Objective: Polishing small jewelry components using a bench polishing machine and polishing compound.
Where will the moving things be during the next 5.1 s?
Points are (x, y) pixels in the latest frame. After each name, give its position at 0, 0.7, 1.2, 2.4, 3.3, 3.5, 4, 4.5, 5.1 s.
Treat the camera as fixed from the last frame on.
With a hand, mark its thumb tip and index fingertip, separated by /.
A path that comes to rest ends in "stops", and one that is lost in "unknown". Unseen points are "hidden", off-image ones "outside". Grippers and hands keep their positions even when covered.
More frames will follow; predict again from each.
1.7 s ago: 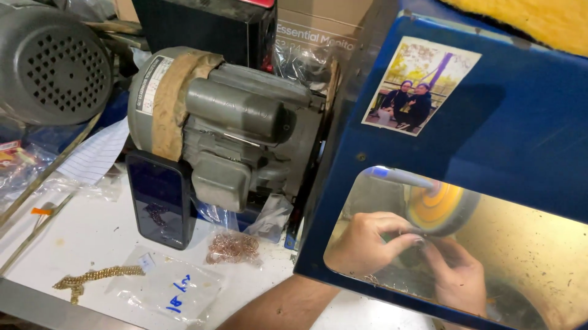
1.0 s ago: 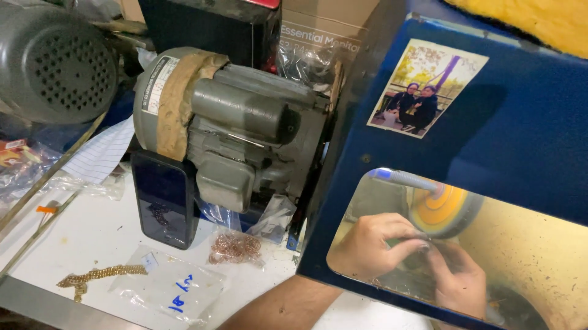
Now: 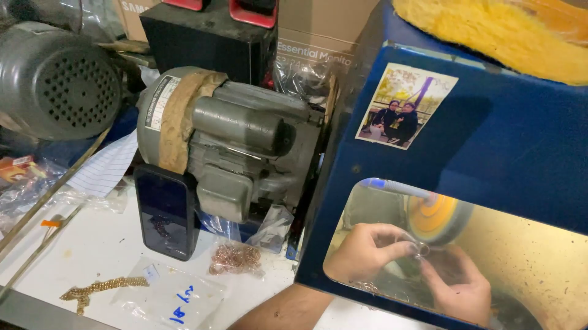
small metal ring: (422, 248) (422, 251) (429, 252) (412, 242) (412, 243) (410, 247) (412, 245) (412, 247) (407, 241)
left hand: (417, 247)/(418, 247) (419, 259)/(419, 249) (422, 264)/(424, 251) (412, 242)/(413, 243) (410, 242)/(412, 244) (409, 247)/(405, 249) (413, 242)/(412, 245) (406, 245)/(406, 245) (404, 239)/(408, 237)
right hand: (416, 257)/(424, 252) (421, 257)/(426, 248) (427, 264)/(428, 250) (414, 249)/(406, 241) (414, 247)/(406, 242) (414, 253)/(409, 249) (414, 251)/(404, 249) (412, 257)/(412, 250) (412, 248)/(405, 245)

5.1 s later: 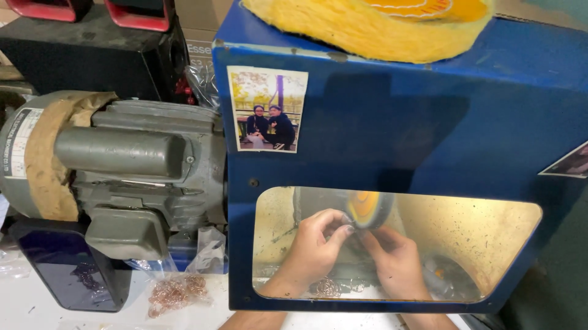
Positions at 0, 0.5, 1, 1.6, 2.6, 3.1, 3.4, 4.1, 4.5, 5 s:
small metal ring: (355, 227) (360, 234) (359, 230) (364, 232) (360, 231) (359, 231) (369, 239) (358, 244) (354, 239) (360, 235)
left hand: (349, 227)/(353, 224) (352, 238)/(355, 239) (358, 231)/(362, 234) (358, 234)/(364, 233) (356, 234)/(360, 239) (355, 234)/(358, 239) (361, 241)/(362, 241) (356, 237)/(359, 241) stops
right hand: (361, 232)/(356, 230) (369, 242)/(367, 237) (367, 233)/(363, 231) (371, 238)/(367, 231) (365, 235)/(362, 233) (365, 235)/(363, 229) (371, 246)/(369, 243) (355, 251)/(359, 248) (357, 246)/(358, 235) (360, 241)/(361, 240)

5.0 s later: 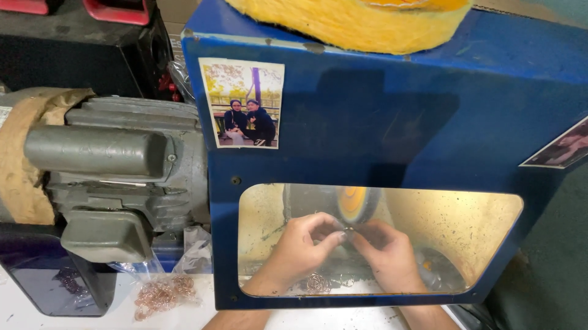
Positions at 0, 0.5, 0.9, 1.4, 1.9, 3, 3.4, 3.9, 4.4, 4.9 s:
left hand: (346, 233)/(345, 233) (342, 223)/(347, 229) (347, 226)/(351, 233) (344, 223)/(352, 228) (356, 243)/(354, 244) (331, 216)/(331, 228) (331, 215)/(329, 228) (330, 216)/(330, 225) (331, 215)/(330, 227) (334, 212)/(331, 225)
right hand: (349, 236)/(351, 234) (350, 228)/(340, 233) (351, 230)/(338, 231) (352, 228)/(341, 231) (354, 241)/(339, 237) (340, 276)/(339, 278) (345, 277)/(349, 275) outside outside/(365, 329) outside/(353, 326)

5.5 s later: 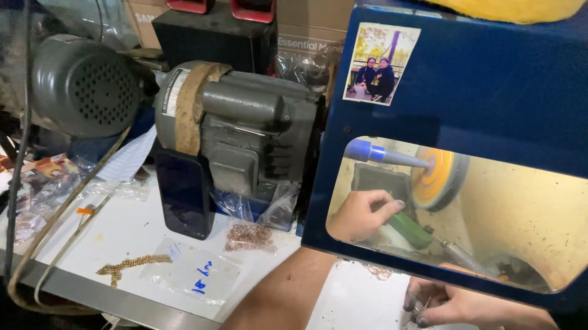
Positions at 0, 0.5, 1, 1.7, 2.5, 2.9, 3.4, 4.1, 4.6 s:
small metal ring: (415, 313) (415, 232) (414, 230) (401, 212) (377, 190) (376, 185) (379, 186) (391, 201) (405, 225)
green polishing compound bar: (410, 230) (410, 230) (410, 230) (410, 230) (417, 232) (429, 239) (422, 230) (407, 237) (408, 215)
left hand: (401, 204)/(396, 213) (409, 221)/(407, 217) (414, 237)/(410, 226) (392, 210)/(398, 210) (376, 195)/(375, 191) (375, 187)/(376, 184) (379, 189)/(380, 187) (387, 198)/(397, 205) (408, 218)/(404, 231)
right hand: (414, 316)/(403, 302) (421, 244)/(418, 236) (420, 232)/(416, 222) (419, 230)/(411, 219) (423, 242)/(416, 219) (415, 242)/(425, 220) (410, 228)/(414, 209) (398, 246)/(403, 224) (409, 233)/(407, 227)

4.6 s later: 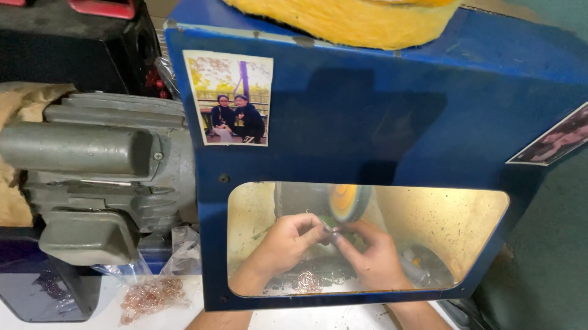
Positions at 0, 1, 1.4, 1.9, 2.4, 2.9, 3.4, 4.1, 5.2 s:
small metal ring: (330, 231) (335, 220) (338, 228) (336, 222) (340, 236) (339, 225) stops
left hand: (330, 227)/(329, 239) (334, 220)/(342, 222) (340, 229)/(346, 237) (337, 222)/(345, 227) (339, 240)/(338, 246) (340, 227)/(340, 233) (338, 230)/(335, 236) (340, 235)/(335, 240) (346, 230)/(345, 230)
right hand: (335, 237)/(333, 230) (342, 225)/(334, 224) (346, 236)/(339, 229) (345, 225)/(337, 225) (346, 241)/(345, 236) (347, 230)/(339, 231) (347, 233)/(338, 230) (348, 237)/(344, 232) (348, 229)/(340, 228)

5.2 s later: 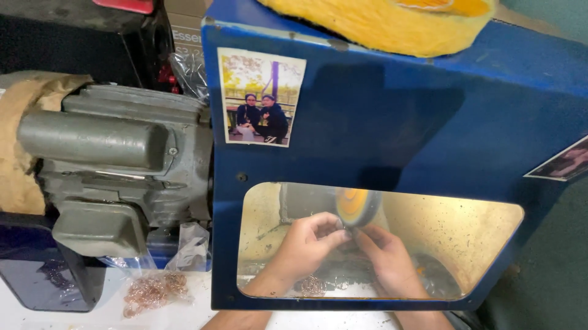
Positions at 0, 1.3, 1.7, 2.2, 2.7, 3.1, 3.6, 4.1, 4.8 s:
small metal ring: (349, 230) (346, 232) (347, 229) (347, 234) (343, 224) (347, 228) (353, 244) (351, 245) (345, 236)
left hand: (353, 232)/(352, 233) (343, 236)/(340, 237) (345, 231)/(344, 235) (348, 239)/(345, 243) (344, 226)/(342, 232) (347, 229)/(344, 237) (353, 252)/(346, 255) (346, 243)/(349, 248) (341, 236)/(340, 230)
right hand: (354, 232)/(346, 230) (351, 239)/(347, 230) (351, 236)/(345, 231) (353, 242)/(349, 234) (351, 227)/(345, 223) (356, 230)/(347, 231) (361, 250)/(356, 245) (354, 253)/(354, 248) (351, 245)/(351, 242)

